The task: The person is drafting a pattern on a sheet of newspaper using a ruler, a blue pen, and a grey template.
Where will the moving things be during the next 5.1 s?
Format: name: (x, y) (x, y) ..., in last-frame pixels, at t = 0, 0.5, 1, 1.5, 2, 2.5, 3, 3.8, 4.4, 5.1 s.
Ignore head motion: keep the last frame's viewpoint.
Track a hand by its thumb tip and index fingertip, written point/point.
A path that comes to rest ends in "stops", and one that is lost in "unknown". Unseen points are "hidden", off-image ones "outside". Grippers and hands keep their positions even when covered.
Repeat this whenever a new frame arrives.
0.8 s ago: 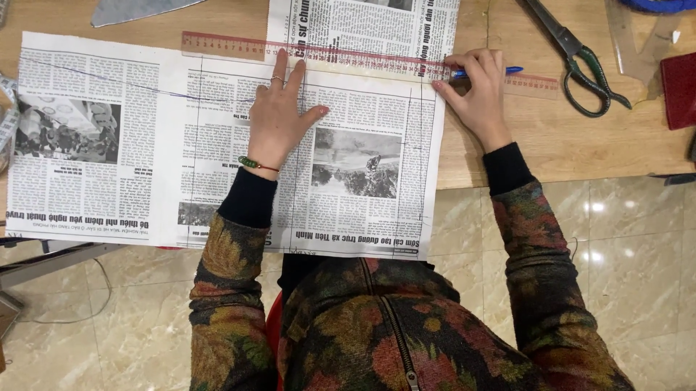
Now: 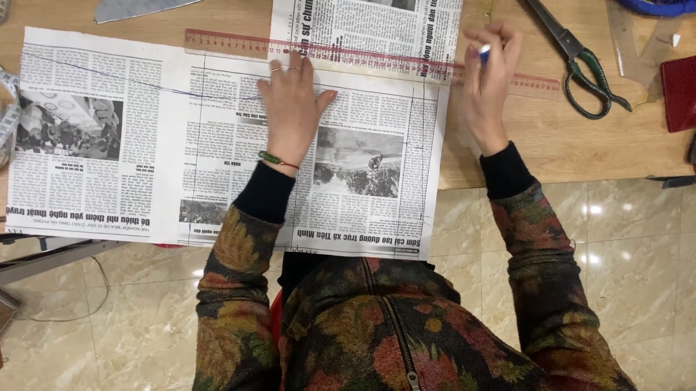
clear red ruler: (372, 63) (370, 64) (371, 64) (372, 63) (376, 62) (536, 71) (511, 77) (497, 74) stops
blue pen: (484, 54) (336, 25) (385, 28) (490, 37) (462, 59) (595, 77) (570, 67) (549, 68) (556, 68) (555, 67)
left hand: (338, 93)/(303, 59) (371, 110)/(340, 60) (371, 108)/(339, 59) (372, 108)/(340, 57) (375, 152)/(348, 131) (338, 152)/(332, 135) (347, 162)/(336, 142) stops
right hand: (474, 50)/(463, 36) (337, 11)/(329, 18) (384, 16)/(379, 25) (480, 23)/(474, 43) (408, 76)/(423, 63) (550, 57)/(567, 74) (528, 68)/(552, 76) (508, 72)/(531, 77) stops

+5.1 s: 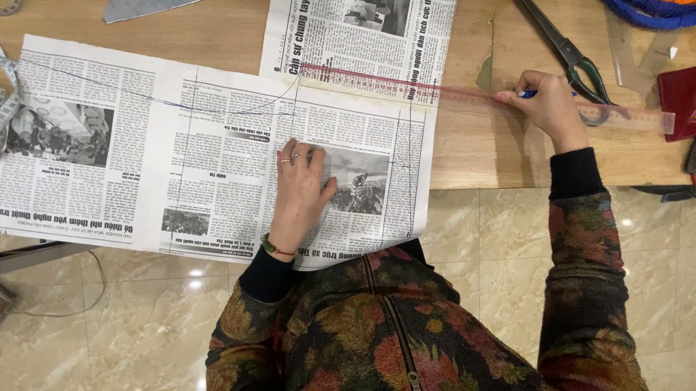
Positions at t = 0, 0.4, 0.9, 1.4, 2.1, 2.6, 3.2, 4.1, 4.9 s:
clear red ruler: (486, 99) (487, 99) (485, 104) (477, 164) (399, 228) (395, 243) (396, 242) (396, 242) (402, 248)
blue pen: (541, 95) (542, 95) (536, 107) (515, 182) (398, 297) (404, 306) (407, 304) (409, 304) (420, 306)
newspaper pattern sheet: (223, 159) (223, 159) (223, 157) (222, 147) (221, 150) (225, 141) (225, 141) (225, 141) (218, 149)
left hand: (334, 177)/(321, 154) (333, 177)/(321, 154) (332, 176)/(322, 153) (332, 165)/(321, 142) (402, 170)/(400, 122) (406, 158)/(403, 112) (403, 161)/(402, 111) (404, 161)/(402, 111) (395, 173)/(391, 113)
right hand: (496, 96)/(521, 103) (495, 95)/(522, 104) (500, 103)/(523, 114) (477, 189)/(498, 162) (378, 286)/(404, 262) (367, 291)/(397, 260) (371, 289)/(399, 258) (373, 288)/(400, 258) (389, 290)/(410, 262)

